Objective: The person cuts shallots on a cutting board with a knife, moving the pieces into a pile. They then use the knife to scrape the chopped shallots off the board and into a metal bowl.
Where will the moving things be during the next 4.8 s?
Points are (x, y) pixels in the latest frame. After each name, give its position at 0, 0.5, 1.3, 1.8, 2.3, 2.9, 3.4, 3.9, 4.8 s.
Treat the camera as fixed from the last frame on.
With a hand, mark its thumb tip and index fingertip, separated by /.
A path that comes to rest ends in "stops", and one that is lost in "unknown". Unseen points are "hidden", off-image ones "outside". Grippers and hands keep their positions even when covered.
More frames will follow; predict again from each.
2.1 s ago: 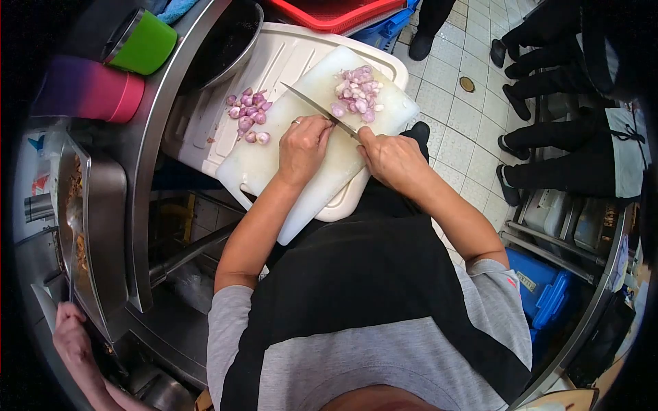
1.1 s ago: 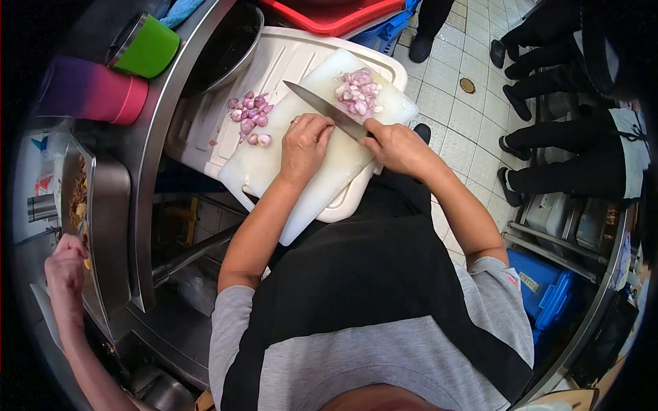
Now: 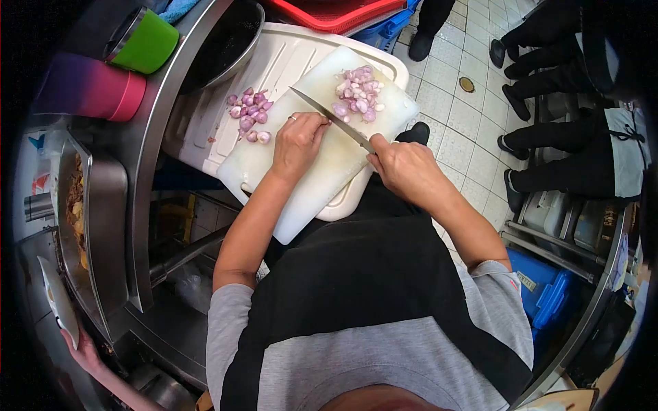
kitchen knife: (339, 122) (335, 122) (328, 109) (334, 130) (349, 117) (344, 127) (338, 124) (331, 122) (328, 122)
peeled shallot: hidden hidden hidden (264, 100) (329, 125) stops
left hand: (324, 126)/(324, 123) (323, 126)/(323, 124) (325, 129)/(326, 123) (260, 103)/(266, 102) (336, 131)/(334, 123) (329, 131)/(330, 125) (326, 133)/(329, 127) stops
right hand: (371, 159)/(382, 151) (364, 156)/(375, 149) (356, 139)/(366, 134) (366, 160)/(378, 153) (378, 150)/(388, 143) (380, 165)/(389, 158) (376, 161)/(383, 154) (370, 156)/(376, 149) (366, 155)/(373, 147)

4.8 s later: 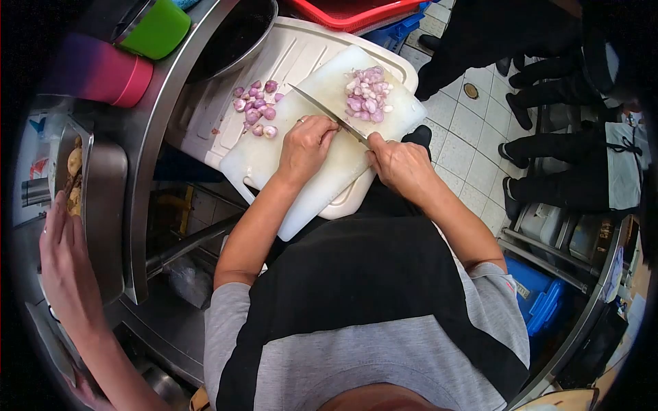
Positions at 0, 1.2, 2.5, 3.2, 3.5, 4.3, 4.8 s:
kitchen knife: (337, 120) (341, 125) (342, 123) (350, 129) (340, 117) (357, 125) (377, 116)
peeled shallot: hidden hidden hidden hidden hidden (277, 95) (342, 119)
left hand: (331, 132)/(334, 125) (333, 132)/(333, 127) (335, 132)/(335, 129) (334, 132)/(334, 128) (339, 134)/(337, 128) (276, 98)/(282, 92) (341, 123)/(341, 117)
right hand: (373, 156)/(381, 148) (373, 161)/(384, 154) (373, 159)/(385, 152) (383, 166)/(395, 159) (365, 153)/(378, 147) (387, 159)/(393, 151) (402, 154)/(413, 149)

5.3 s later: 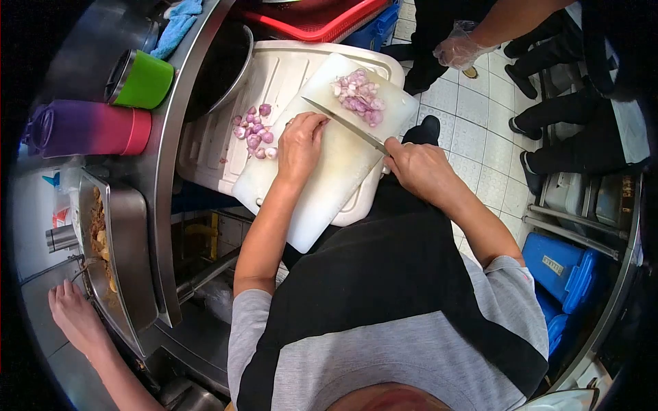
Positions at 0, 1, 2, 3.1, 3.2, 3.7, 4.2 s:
kitchen knife: (352, 127) (333, 125) (332, 126) (343, 127) (342, 126) (332, 127) (330, 124)
left hand: (322, 126)/(323, 118) (322, 131)/(323, 126) (322, 132)/(322, 128) (322, 127)/(323, 120) (319, 132)/(321, 125) (325, 136)/(326, 132) (325, 134)/(325, 131)
right hand: (389, 160)/(398, 152) (380, 152)/(381, 146) (375, 154)/(379, 152) (378, 158)/(388, 150) (378, 158)/(387, 150) (372, 157)/(376, 151) (368, 153)/(375, 147)

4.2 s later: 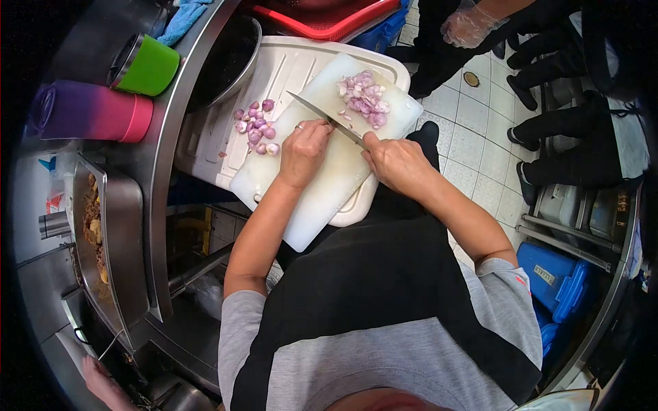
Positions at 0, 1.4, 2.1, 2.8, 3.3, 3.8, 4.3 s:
kitchen knife: (334, 123) (347, 140) (352, 135) (347, 131) (346, 130) (343, 129) (336, 124)
peeled purple shallot: (267, 105) (271, 103) (334, 134) stops
left hand: (328, 134)/(329, 130) (268, 104)/(270, 95) (328, 138)/(330, 129) stops
right hand: (371, 154)/(378, 149) (382, 167)/(391, 160) (393, 169)/(404, 160) (387, 162)/(394, 154) (385, 161)/(394, 152) (383, 161)/(392, 151) (372, 153)/(381, 144)

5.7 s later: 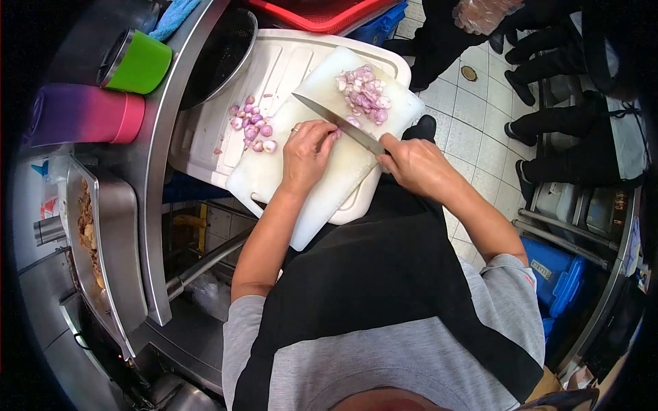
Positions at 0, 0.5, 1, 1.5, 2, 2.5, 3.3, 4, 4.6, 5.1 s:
right hand: (382, 160)/(391, 152) (387, 161)/(395, 152) (379, 162)/(387, 152) (368, 151)/(378, 145) (366, 149)/(373, 141) (387, 155)/(396, 146) (388, 162)/(394, 158) (372, 154)/(381, 146) (381, 153)/(391, 145) (370, 151)/(379, 143)

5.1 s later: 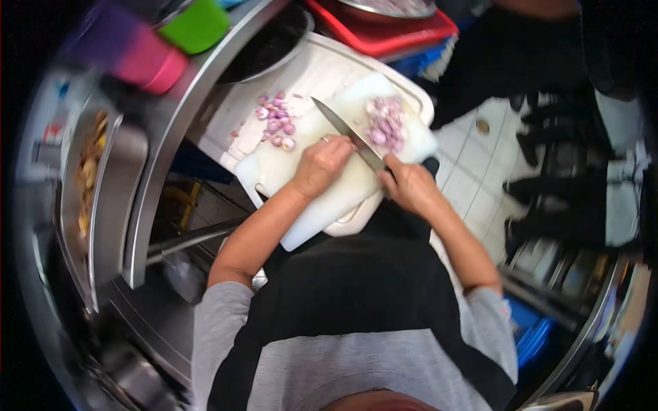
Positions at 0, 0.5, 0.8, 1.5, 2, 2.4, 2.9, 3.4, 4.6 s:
kitchen knife: (356, 140) (356, 161) (373, 146) (357, 138) (351, 132) (349, 132) (355, 139) (352, 130) (354, 140)
peeled shallot: hidden (291, 98) (318, 95) (347, 146) stops
left hand: (346, 153)/(350, 150) (283, 103)/(284, 101) (315, 105)/(319, 102) (346, 149)/(347, 143) (352, 147)/(351, 143) (351, 147)/(349, 143) (350, 148)/(348, 144) (352, 146)/(350, 142) (346, 151)/(349, 146)
right hand: (381, 174)/(390, 169) (385, 198)/(397, 193) (396, 176)/(404, 169) (382, 170)/(394, 165) (376, 164)/(385, 160) (370, 161)/(381, 158) (374, 171)/(388, 165) (372, 160)/(382, 157) (370, 169)/(384, 164)

